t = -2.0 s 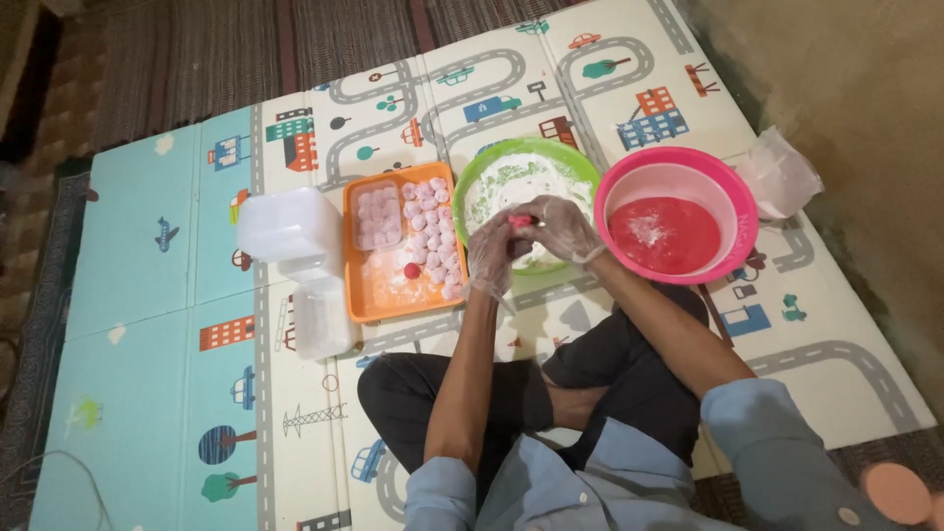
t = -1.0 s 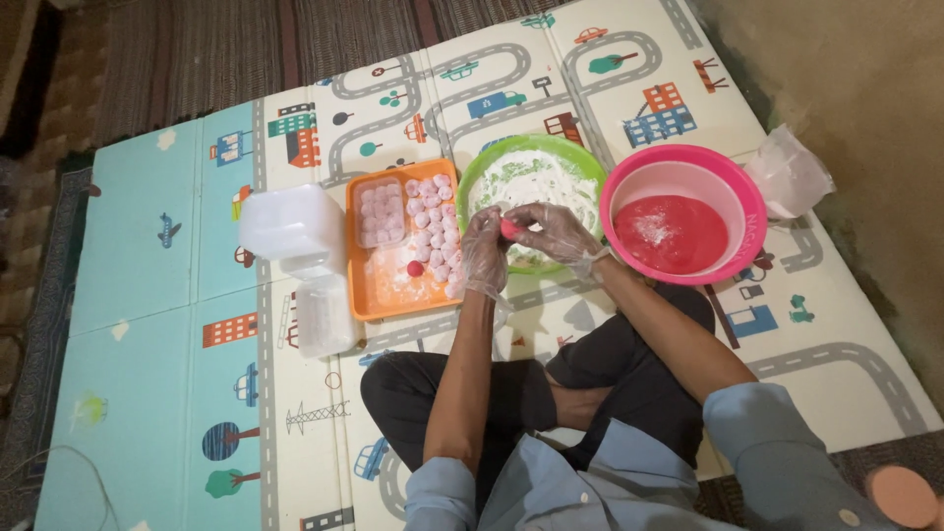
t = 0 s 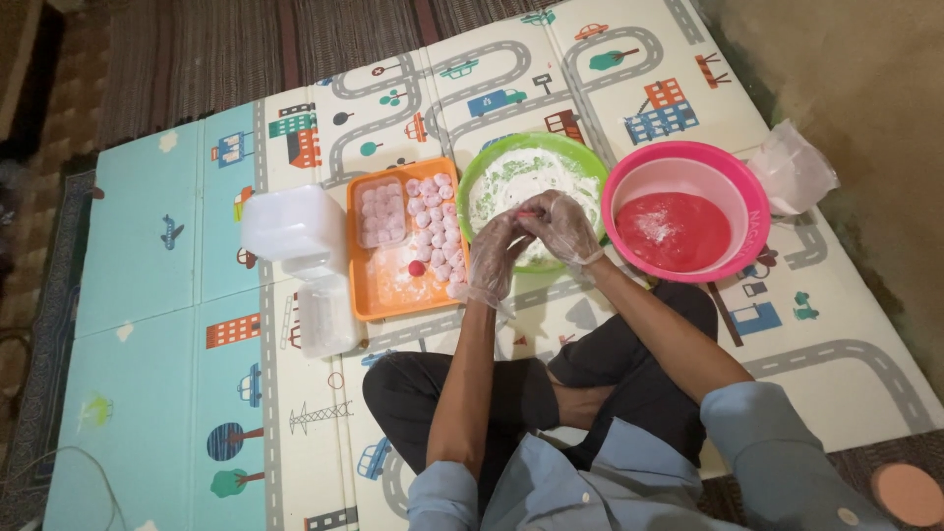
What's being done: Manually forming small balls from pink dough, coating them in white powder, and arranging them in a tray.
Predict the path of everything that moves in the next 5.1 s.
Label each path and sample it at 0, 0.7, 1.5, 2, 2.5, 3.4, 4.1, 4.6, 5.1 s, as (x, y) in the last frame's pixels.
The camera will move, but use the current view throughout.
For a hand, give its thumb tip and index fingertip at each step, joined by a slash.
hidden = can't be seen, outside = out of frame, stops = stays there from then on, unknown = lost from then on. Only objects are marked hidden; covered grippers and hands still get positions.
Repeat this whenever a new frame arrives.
pink dough ball: (417, 267) (417, 267) (417, 267) (417, 267) (417, 267) (417, 267) (421, 266) (409, 262) (417, 239)
left hand: (509, 213)/(520, 206) (536, 223)/(530, 205) (528, 217)/(526, 200) (525, 219)/(521, 204) (522, 224)/(524, 209) (537, 242)/(526, 228) (424, 265)/(414, 252) (410, 261)/(407, 261) (422, 243)/(412, 236)
right hand: (514, 217)/(516, 207) (530, 204)/(534, 206) (519, 214)/(524, 210) (533, 223)/(526, 216) (520, 226)/(526, 210) (515, 229)/(513, 222) (624, 222)/(626, 216) (630, 199)/(624, 200) (620, 185)/(609, 195)

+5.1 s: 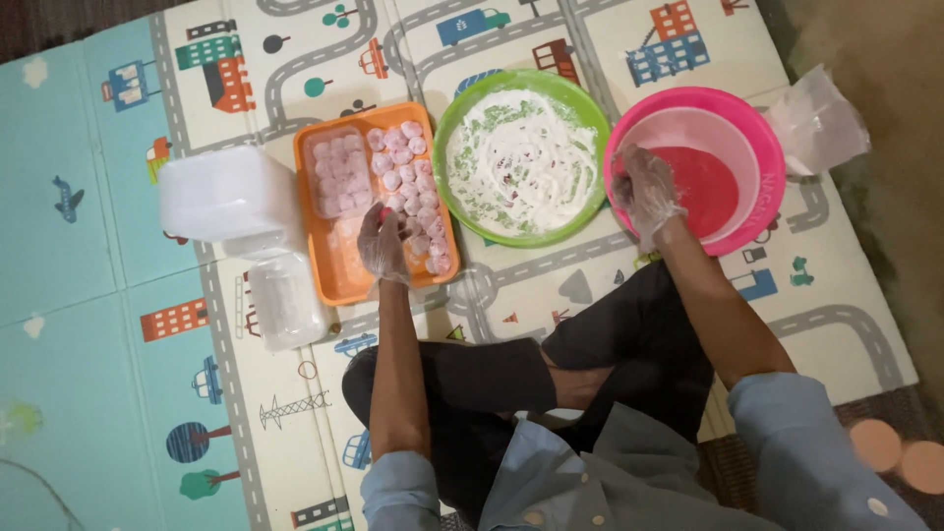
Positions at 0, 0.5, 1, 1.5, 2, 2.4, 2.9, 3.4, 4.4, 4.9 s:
pink dough ball: hidden (633, 161) (560, 189) (501, 206) (502, 202) (503, 200) (504, 197) (529, 175) hidden hidden
pink dough ball: (386, 214) (396, 245) stops
left hand: (392, 214)/(378, 205) (404, 241)/(401, 246) (415, 204)/(406, 182) (458, 174)/(492, 143) (470, 165)/(496, 136) (471, 258)/(459, 181) (495, 179)/(504, 167) (499, 186)/(505, 183) (483, 186)/(482, 175) (479, 185)/(478, 175)
right hand: (630, 150)/(616, 161) (613, 161)/(616, 146) (559, 165)/(541, 171) (486, 170)/(482, 158) (485, 163)/(494, 131) (485, 184)/(484, 146) (517, 194)/(512, 169) (532, 177)/(530, 176) (521, 149)/(519, 125) (529, 178)/(531, 166)

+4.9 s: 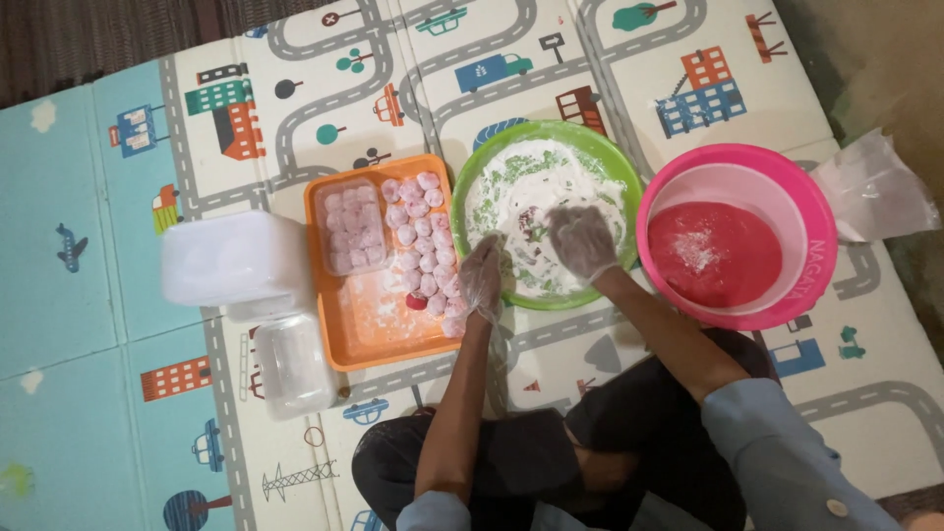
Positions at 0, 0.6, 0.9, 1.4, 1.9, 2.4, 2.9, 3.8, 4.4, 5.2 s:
pink dough ball: hidden hidden hidden hidden hidden (541, 241) (426, 301) hidden hidden hidden
pink dough ball: (416, 301) (416, 301) (416, 301) (416, 301) (400, 298) (383, 296) (364, 293) (378, 284) (524, 240) (532, 249)
left hand: (497, 248)/(496, 234) (496, 247)/(494, 236) (498, 247)/(495, 235) (454, 248)/(457, 243) (432, 300)/(413, 290) (423, 295)/(410, 288) (358, 274)/(358, 277) (377, 271)/(377, 269) (515, 245)/(517, 230) (518, 249)/(514, 254)
right hand: (549, 235)/(550, 220) (545, 244)/(541, 235) (529, 215)/(531, 194) (539, 230)/(542, 212) (535, 251)/(535, 250) (534, 229)/(534, 225) (415, 321)/(416, 301) (419, 297)/(422, 294) (512, 241)/(512, 235) (538, 237)/(531, 239)

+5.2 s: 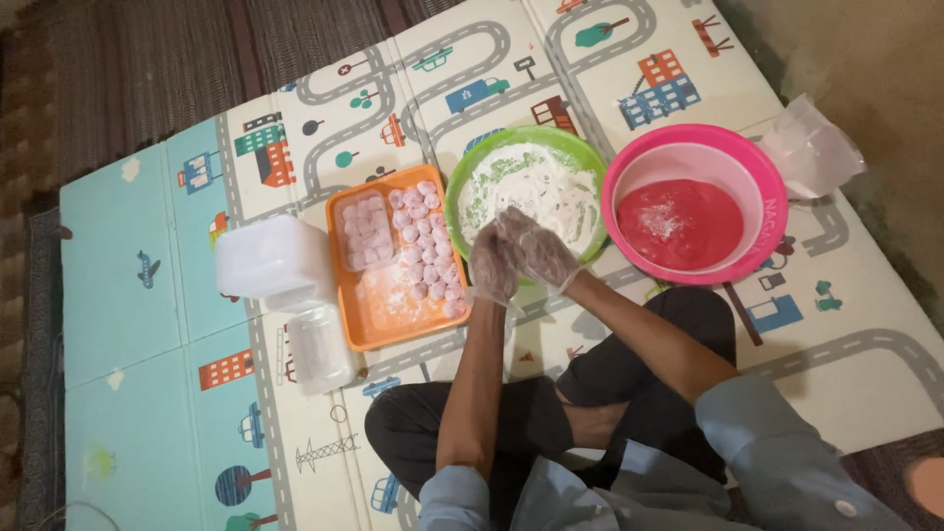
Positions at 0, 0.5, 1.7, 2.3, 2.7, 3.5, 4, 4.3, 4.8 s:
pink dough ball: (503, 221) (509, 226) (526, 243) hidden hidden (520, 245) (530, 245) hidden hidden
left hand: (513, 242)/(511, 247) (506, 225)/(512, 222) (515, 236)/(523, 241) (506, 224)/(524, 218) (532, 243)/(529, 227) (467, 221)/(495, 196) (461, 227)/(487, 196) (472, 238)/(495, 204) (498, 254)/(498, 215)
right hand: (512, 214)/(503, 214) (510, 231)/(504, 222) (517, 230)/(510, 229) (520, 229)/(517, 219) (501, 232)/(501, 187) (509, 230)/(511, 184) (516, 211)/(522, 168) (510, 231)/(496, 197) (495, 222)/(497, 177)

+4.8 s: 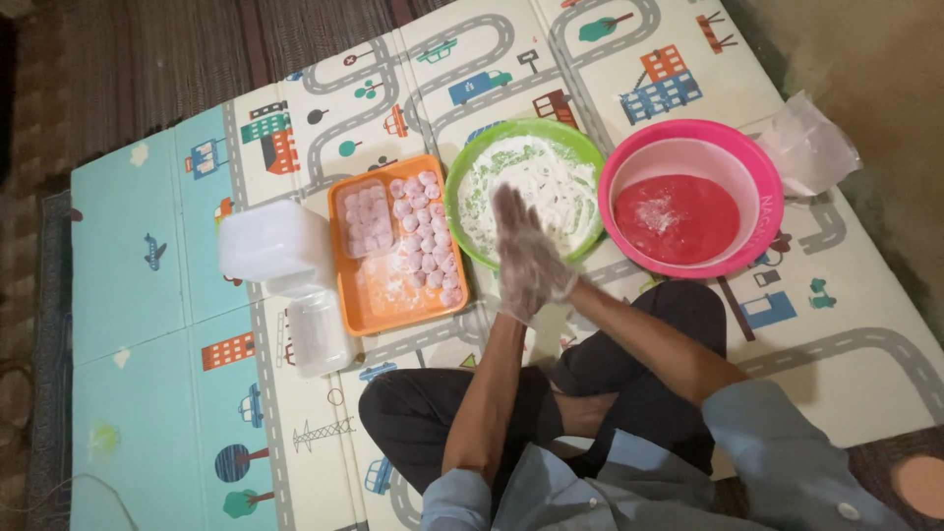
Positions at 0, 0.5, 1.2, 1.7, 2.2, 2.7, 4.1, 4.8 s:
pink dough ball: hidden hidden hidden hidden (521, 244) (523, 233) (538, 229) (543, 230)
left hand: (498, 248)/(499, 210) (497, 284)/(485, 236) (486, 230)/(511, 201) (496, 242)/(498, 203) (515, 233)/(519, 215) (512, 227)/(520, 215) (509, 249)/(507, 244) (506, 255)/(509, 250)
right hand: (496, 216)/(499, 171) (499, 212)/(505, 168) (500, 223)/(504, 180) (495, 241)/(497, 196) (525, 210)/(525, 178) (519, 245)/(521, 232) (541, 234)/(551, 240) (546, 253)/(545, 255)

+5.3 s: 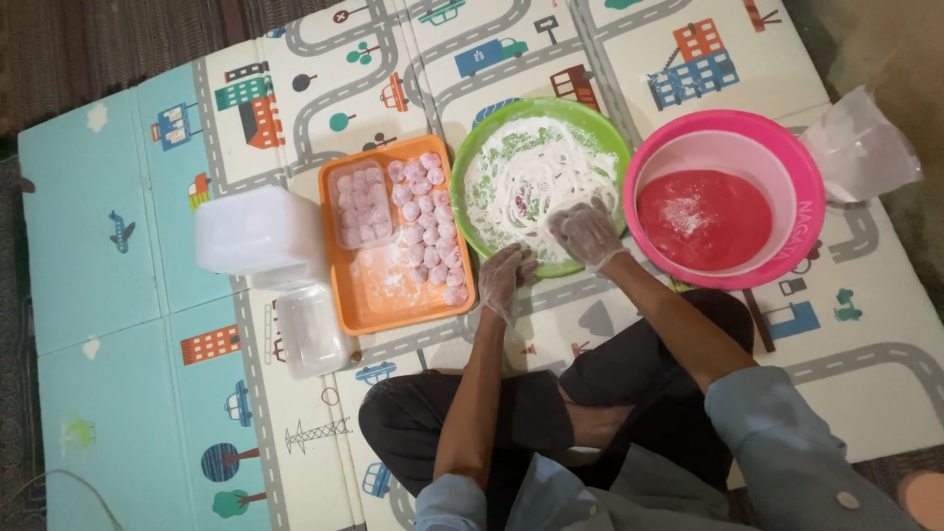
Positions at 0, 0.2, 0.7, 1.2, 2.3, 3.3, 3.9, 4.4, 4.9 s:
left hand: (518, 252)/(518, 246) (517, 251)/(518, 246) (520, 252)/(519, 247) (520, 252)/(519, 246) (521, 251)/(521, 247) (523, 251)/(523, 248) (501, 251)/(495, 244) (442, 278)/(432, 273) (430, 275)/(432, 272)
right hand: (555, 234)/(557, 234) (568, 231)/(561, 214) (557, 227)/(565, 217) (552, 234)/(551, 235) (565, 239)/(566, 232) (561, 236)/(565, 225) (509, 262)/(500, 253) (538, 244)/(529, 239) (670, 201)/(665, 193)

